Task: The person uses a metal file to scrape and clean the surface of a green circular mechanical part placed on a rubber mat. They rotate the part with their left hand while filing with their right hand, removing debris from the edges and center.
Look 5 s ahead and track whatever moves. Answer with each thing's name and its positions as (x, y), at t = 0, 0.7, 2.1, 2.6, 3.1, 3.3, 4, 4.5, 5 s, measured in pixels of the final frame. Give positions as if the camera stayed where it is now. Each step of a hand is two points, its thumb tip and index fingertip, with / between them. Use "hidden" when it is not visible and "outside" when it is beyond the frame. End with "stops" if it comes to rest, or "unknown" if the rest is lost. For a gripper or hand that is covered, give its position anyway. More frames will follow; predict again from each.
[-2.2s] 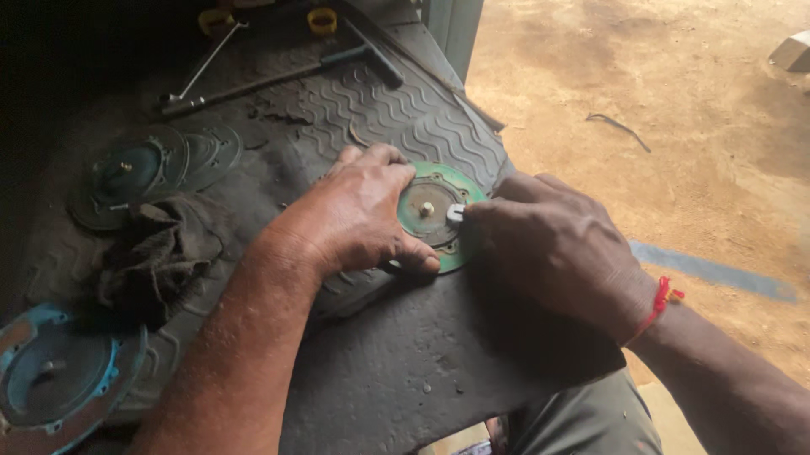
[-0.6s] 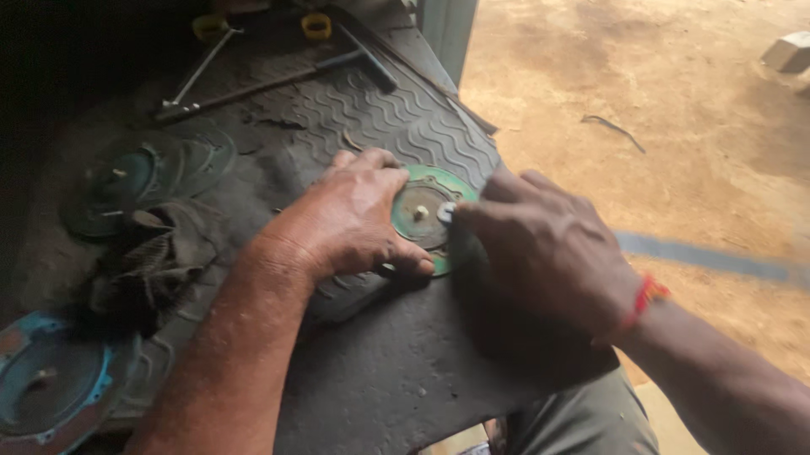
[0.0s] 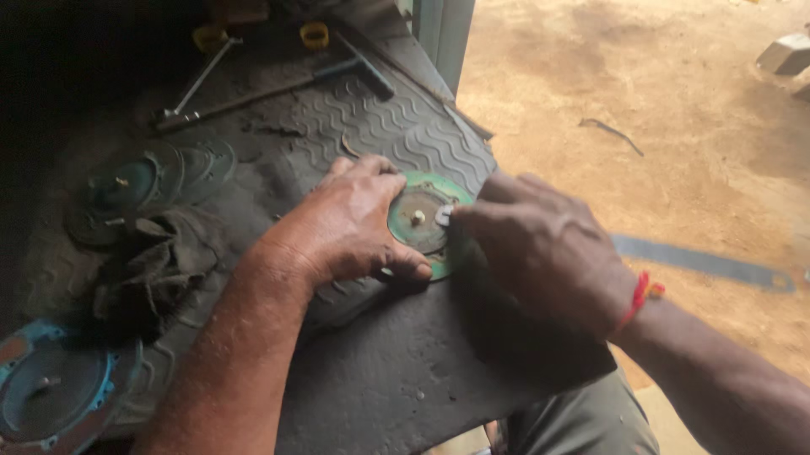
green circular disc with metal center: (418, 224) (421, 223) (421, 223) (420, 221) (421, 223) (420, 223) (421, 223) (445, 211) (458, 189)
long flat metal blade: (610, 246) (605, 243) (590, 249) (588, 247) (592, 249) (593, 251) (574, 250) (606, 263) (608, 234)
left hand: (426, 281)/(407, 189) (428, 283)/(407, 196) (436, 284)/(407, 182) (426, 277)/(409, 190) (430, 284)/(414, 188) (431, 282)/(411, 188) (443, 272)/(399, 176) (437, 283)/(415, 174) (470, 256)/(423, 158)
right hand: (485, 249)/(459, 231) (480, 221)/(470, 210) (475, 241)/(458, 232) (475, 235)/(462, 223) (476, 227)/(465, 218) (475, 225)/(466, 215) (500, 221)/(479, 180) (529, 231)/(505, 190) (511, 201)/(500, 183)

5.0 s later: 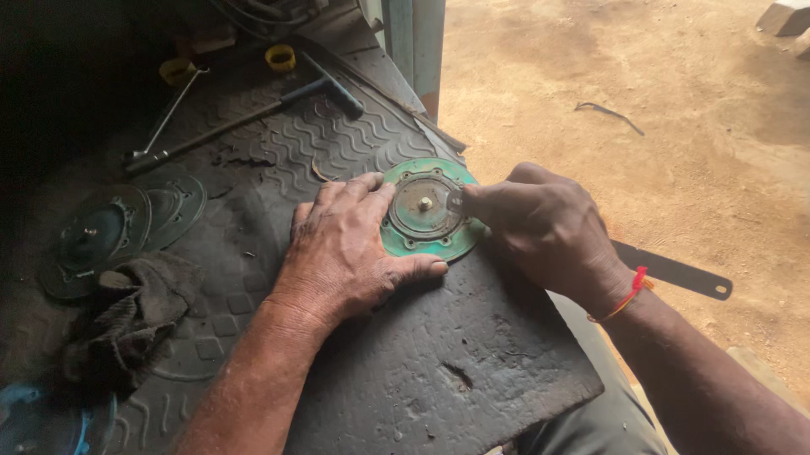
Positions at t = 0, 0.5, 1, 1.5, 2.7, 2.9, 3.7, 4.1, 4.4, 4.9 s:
long flat metal blade: (582, 244) (587, 239) (610, 247) (624, 242) (579, 247) (580, 229) (589, 232) (589, 243) (584, 240) (591, 247)
right hand: (480, 216)/(467, 199) (479, 222)/(472, 210) (480, 228)/(478, 218) (489, 217)/(479, 220) (471, 210)/(463, 204) (464, 198)/(463, 196) (464, 195)/(453, 191) (462, 201)/(449, 193) (463, 200)/(454, 199) (476, 212)/(472, 210)

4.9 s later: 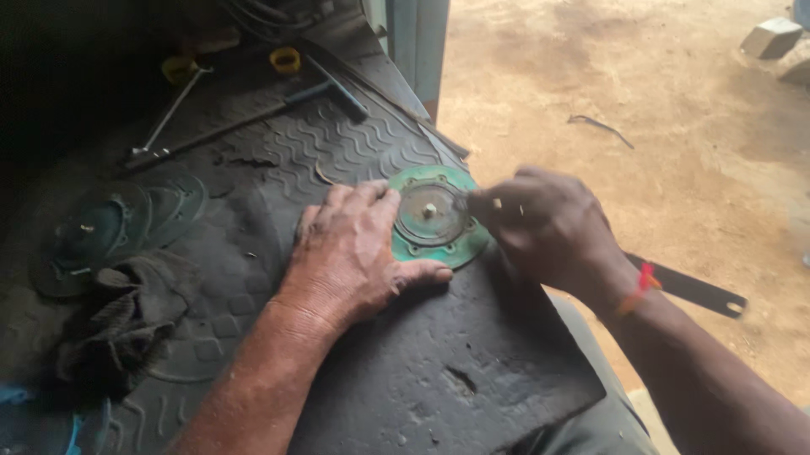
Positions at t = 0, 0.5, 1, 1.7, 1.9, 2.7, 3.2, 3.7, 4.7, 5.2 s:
long flat metal blade: (592, 252) (592, 267) (587, 272) (610, 265) (615, 263) (713, 153) (652, 115) (615, 185) (648, 159) (617, 114)
left hand: (447, 277)/(396, 189) (449, 280)/(398, 193) (449, 278)/(398, 191) (446, 272)/(396, 193) (445, 272)/(395, 196) (437, 273)/(393, 206) (437, 272)/(390, 212) (438, 272)/(388, 196) (432, 270)/(385, 192) (433, 272)/(389, 186)
right hand: (479, 215)/(475, 212) (476, 221)/(466, 209) (480, 239)/(477, 211) (495, 229)/(455, 218) (494, 228)/(458, 217) (712, 57)/(688, 21) (582, 181)/(559, 177) (514, 245)/(497, 231) (499, 258)/(481, 242) (510, 234)/(493, 219)

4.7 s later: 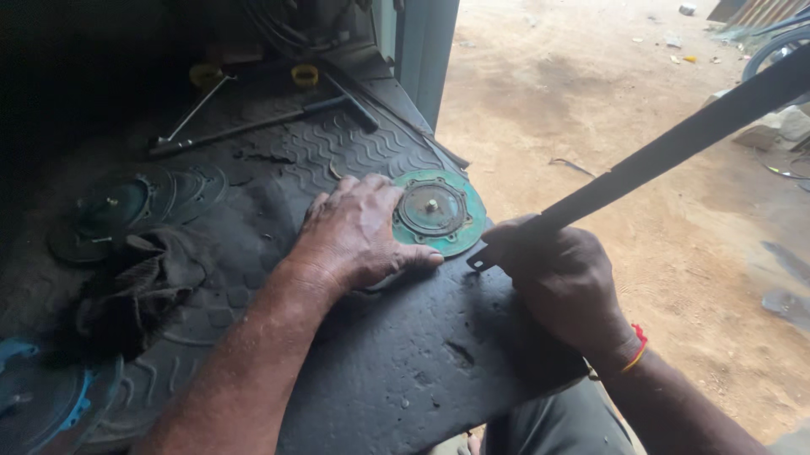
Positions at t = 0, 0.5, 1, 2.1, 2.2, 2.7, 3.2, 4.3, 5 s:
long flat metal blade: (639, 171) (614, 132) (609, 288) (602, 298) (578, 319) stops
right hand: (506, 254)/(491, 240) (517, 234)/(502, 220) (487, 238)/(484, 230) (482, 241)/(480, 235) (483, 243)/(478, 233) (481, 244)/(474, 236) (482, 242)/(472, 234) stops

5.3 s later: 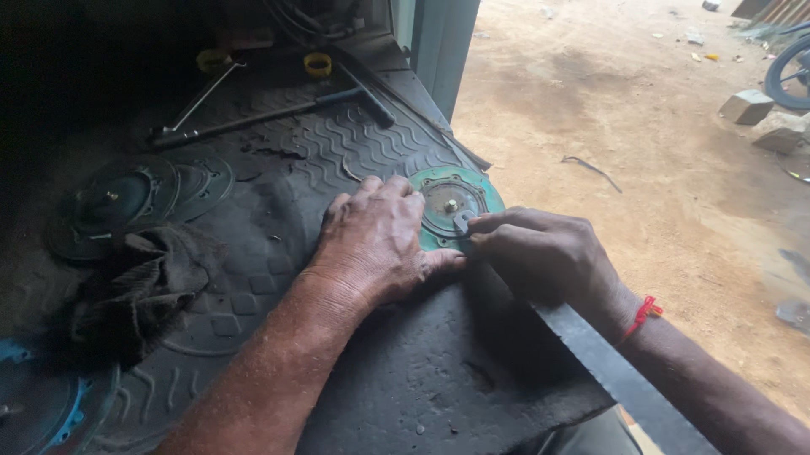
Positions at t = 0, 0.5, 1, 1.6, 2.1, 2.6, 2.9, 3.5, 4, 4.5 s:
green circular disc with metal center: (451, 211) (448, 211) (447, 212) (445, 213) (451, 218) (437, 234) (436, 236) stops
long flat metal blade: (589, 350) (583, 348) (578, 347) (591, 341) (590, 358) (601, 358) stops
left hand: (462, 265)/(410, 213) (459, 265)/(410, 216) (462, 265)/(414, 209) (464, 265)/(413, 210) (477, 282)/(420, 154) (444, 307)/(417, 174) (442, 305)/(419, 177) (445, 310)/(421, 183) (438, 308)/(422, 182) (433, 310)/(425, 185)
right hand: (487, 249)/(478, 240) (481, 240)/(482, 233) (485, 243)/(480, 236) (484, 243)/(484, 236) (484, 267)/(487, 261) (492, 267)/(490, 264) (486, 270)/(485, 264) (489, 265)/(482, 255) (479, 271)/(475, 265) (477, 263)/(478, 256)

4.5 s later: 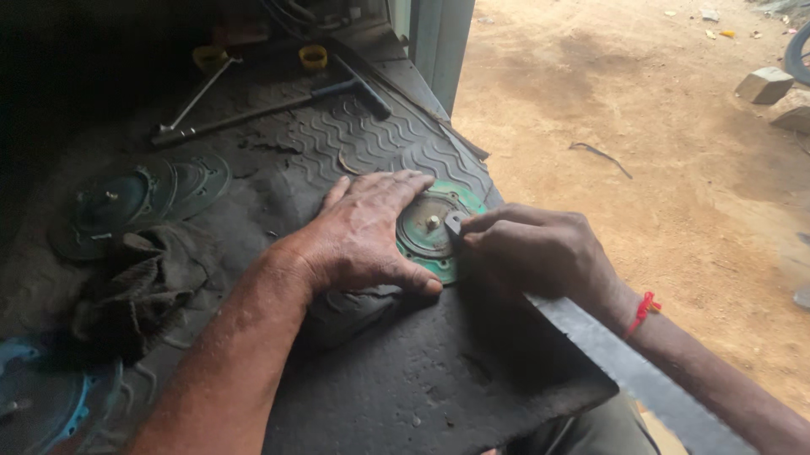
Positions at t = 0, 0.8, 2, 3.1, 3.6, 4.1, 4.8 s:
green circular disc with metal center: (433, 227) (433, 225) (434, 224) (429, 223) (433, 223) (432, 218) (439, 211)
long flat metal blade: (597, 345) (612, 243) (614, 108) (616, 101) (617, 173) (616, 138) (635, 120)
left hand: (433, 297)/(424, 173) (439, 291)/(419, 169) (433, 287)/(413, 167) (434, 284)/(410, 165) (435, 282)/(412, 167) (435, 281)/(411, 167) (439, 271)/(406, 159)
right hand: (477, 249)/(477, 243) (478, 235)/(470, 230) (481, 193)/(466, 196) (482, 191)/(468, 194) (481, 213)/(467, 218) (494, 212)/(477, 218) (508, 192)/(488, 191)

